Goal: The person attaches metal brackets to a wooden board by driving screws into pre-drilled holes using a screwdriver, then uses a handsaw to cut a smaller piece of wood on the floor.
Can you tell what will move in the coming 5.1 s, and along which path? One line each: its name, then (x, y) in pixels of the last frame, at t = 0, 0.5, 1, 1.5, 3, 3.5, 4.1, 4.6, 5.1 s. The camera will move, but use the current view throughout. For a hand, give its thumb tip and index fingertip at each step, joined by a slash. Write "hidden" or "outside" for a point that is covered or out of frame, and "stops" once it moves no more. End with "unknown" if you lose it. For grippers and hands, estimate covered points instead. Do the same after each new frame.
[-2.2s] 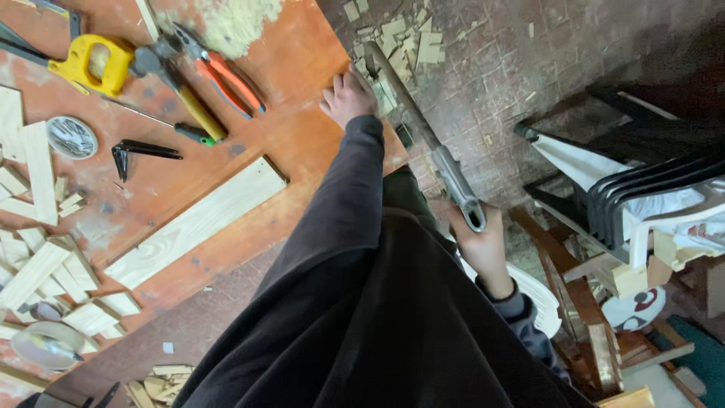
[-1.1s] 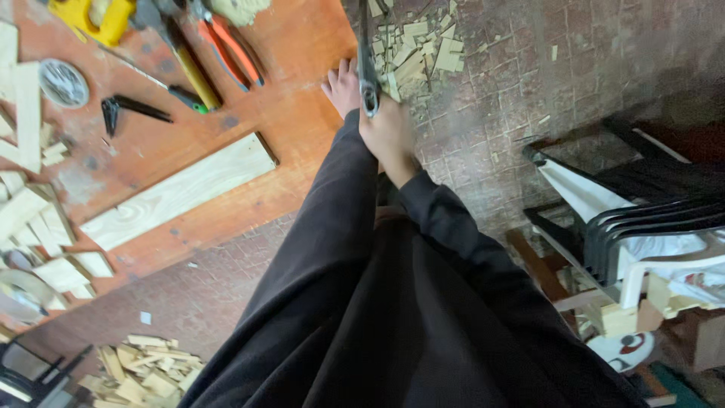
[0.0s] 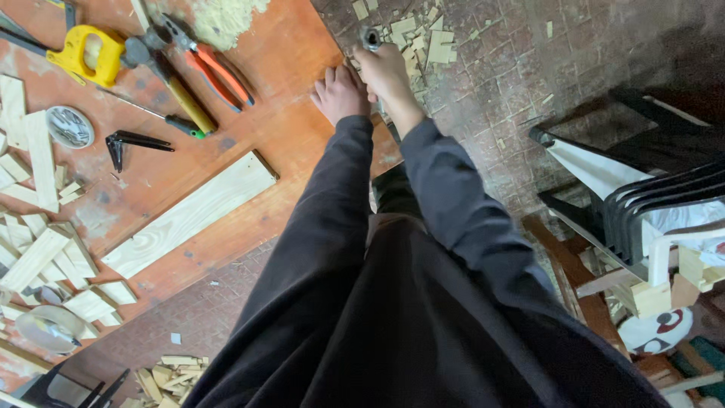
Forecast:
grey metal hacksaw: (369, 37) (390, 83) (380, 53) (388, 43) (478, 104) (510, 86) (436, 106) (402, 103) (394, 104)
small piece of wood: (373, 97) (373, 99) (376, 97) (379, 68) (407, 113) (391, 107) (378, 107) (374, 102) (376, 99)
left hand: (348, 68)/(348, 81) (344, 66)/(346, 78) (361, 76)/(357, 82) (373, 73)/(372, 86) (405, 140)/(411, 139) (373, 128)/(379, 108) (369, 94)/(351, 75) (363, 74)/(352, 85) (359, 72)/(353, 82)
right hand: (355, 51)/(367, 74) (381, 121)/(388, 143) (379, 93)/(382, 117) (390, 92)/(397, 117) (455, 131)/(464, 151) (492, 153)/(506, 173) (437, 172)/(449, 190) (402, 159)/(419, 174) (398, 157)/(412, 173)

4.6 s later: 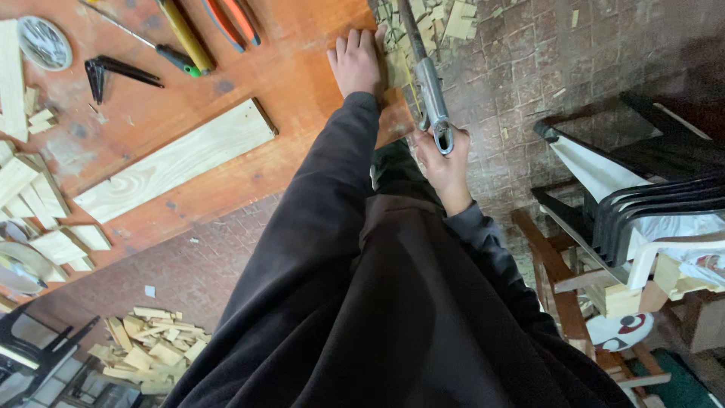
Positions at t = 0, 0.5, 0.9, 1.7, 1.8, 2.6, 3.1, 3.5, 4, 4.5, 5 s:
grey metal hacksaw: (425, 70) (416, 70) (414, 49) (389, 17) (396, 23) (378, 7) (416, 48) (418, 37) (394, 20) (392, 17) (384, 25)
left hand: (384, 35)/(369, 46) (379, 31)/(371, 43) (376, 29)/(368, 48) (368, 30)/(365, 55) (374, 32)/(370, 55) (373, 25)/(370, 51) (381, 23)/(375, 46) (381, 23)/(375, 44) (374, 22)/(375, 40) stops
right hand: (416, 132)/(431, 151) (411, 130)/(423, 149) (399, 82)/(407, 96) (384, 45)/(389, 66) (388, 47)/(394, 69) (379, 48)/(382, 59) (415, 105)/(428, 129) (413, 98)/(420, 121) (389, 71)/(398, 93) (385, 50)/(398, 68) (386, 69)/(396, 91)

